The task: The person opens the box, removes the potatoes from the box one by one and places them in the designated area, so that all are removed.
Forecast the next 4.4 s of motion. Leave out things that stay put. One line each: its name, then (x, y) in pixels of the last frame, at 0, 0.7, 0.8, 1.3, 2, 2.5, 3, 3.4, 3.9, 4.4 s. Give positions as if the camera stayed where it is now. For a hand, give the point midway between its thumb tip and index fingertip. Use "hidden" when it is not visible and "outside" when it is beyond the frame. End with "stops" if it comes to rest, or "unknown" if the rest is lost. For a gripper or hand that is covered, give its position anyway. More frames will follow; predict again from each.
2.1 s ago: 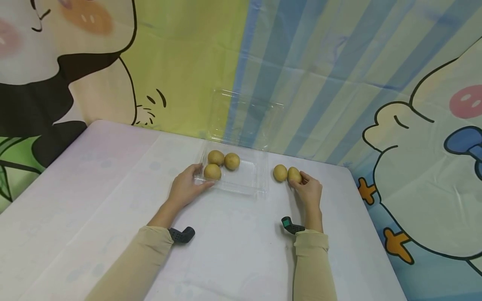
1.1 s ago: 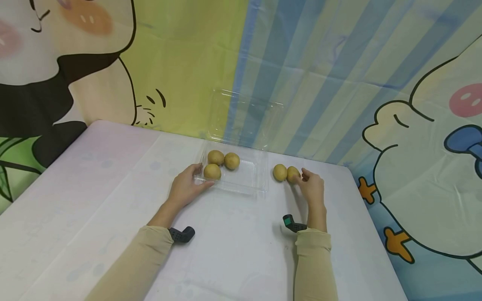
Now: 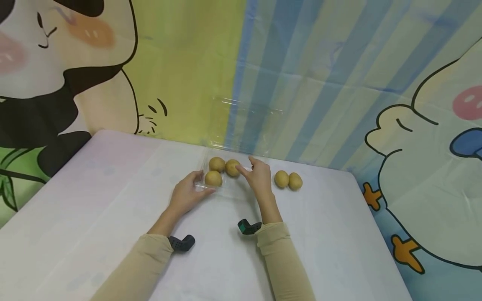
right hand: (240, 161) (231, 165) (231, 165) (230, 168) (230, 170) (230, 170) (229, 172) (229, 172) (230, 172) (233, 171)

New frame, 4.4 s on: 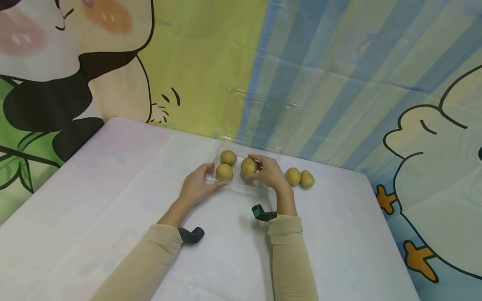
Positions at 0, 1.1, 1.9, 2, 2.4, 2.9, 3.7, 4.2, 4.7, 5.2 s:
yellow potato: (249, 166) (262, 162) (289, 171) (291, 172) (298, 173) (308, 173) (322, 177) (324, 181) (324, 186) (324, 186)
right hand: (245, 167) (258, 162) (286, 170) (288, 171) (296, 173) (304, 173) (320, 175) (322, 180) stops

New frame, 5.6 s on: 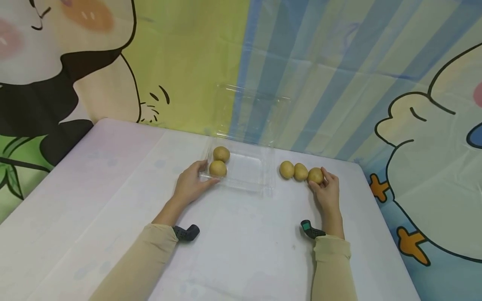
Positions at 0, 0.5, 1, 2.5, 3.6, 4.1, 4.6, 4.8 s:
yellow potato: (221, 154) (221, 154) (221, 154) (221, 154) (220, 154) (219, 155) (228, 150) (234, 149)
right hand: (316, 175) (317, 174) (320, 172) (225, 151) (218, 152) (218, 152) (227, 147) (233, 147)

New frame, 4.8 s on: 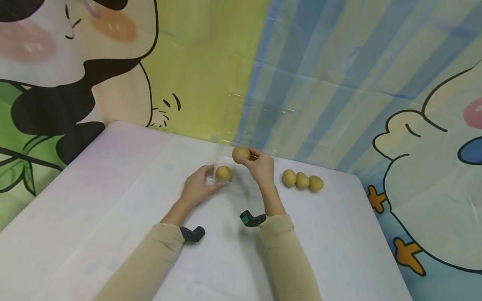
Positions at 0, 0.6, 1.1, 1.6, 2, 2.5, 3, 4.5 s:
yellow potato: (241, 155) (268, 163) (283, 170) (297, 175) (296, 185) (292, 190) stops
right hand: (240, 152) (269, 163) (285, 170) (298, 175) (296, 186) (293, 191) (294, 190) (234, 171)

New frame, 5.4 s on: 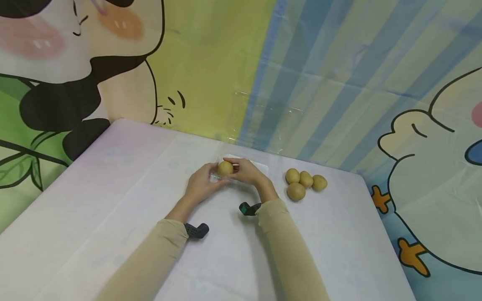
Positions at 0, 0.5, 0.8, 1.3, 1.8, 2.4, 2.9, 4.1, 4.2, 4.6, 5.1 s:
yellow potato: (225, 169) (225, 168) (230, 164) (247, 161) (279, 171) (312, 180) (316, 188) (312, 193) stops
right hand: (221, 169) (222, 167) (226, 163) (245, 160) (277, 169) (310, 179) (317, 188) (313, 192) stops

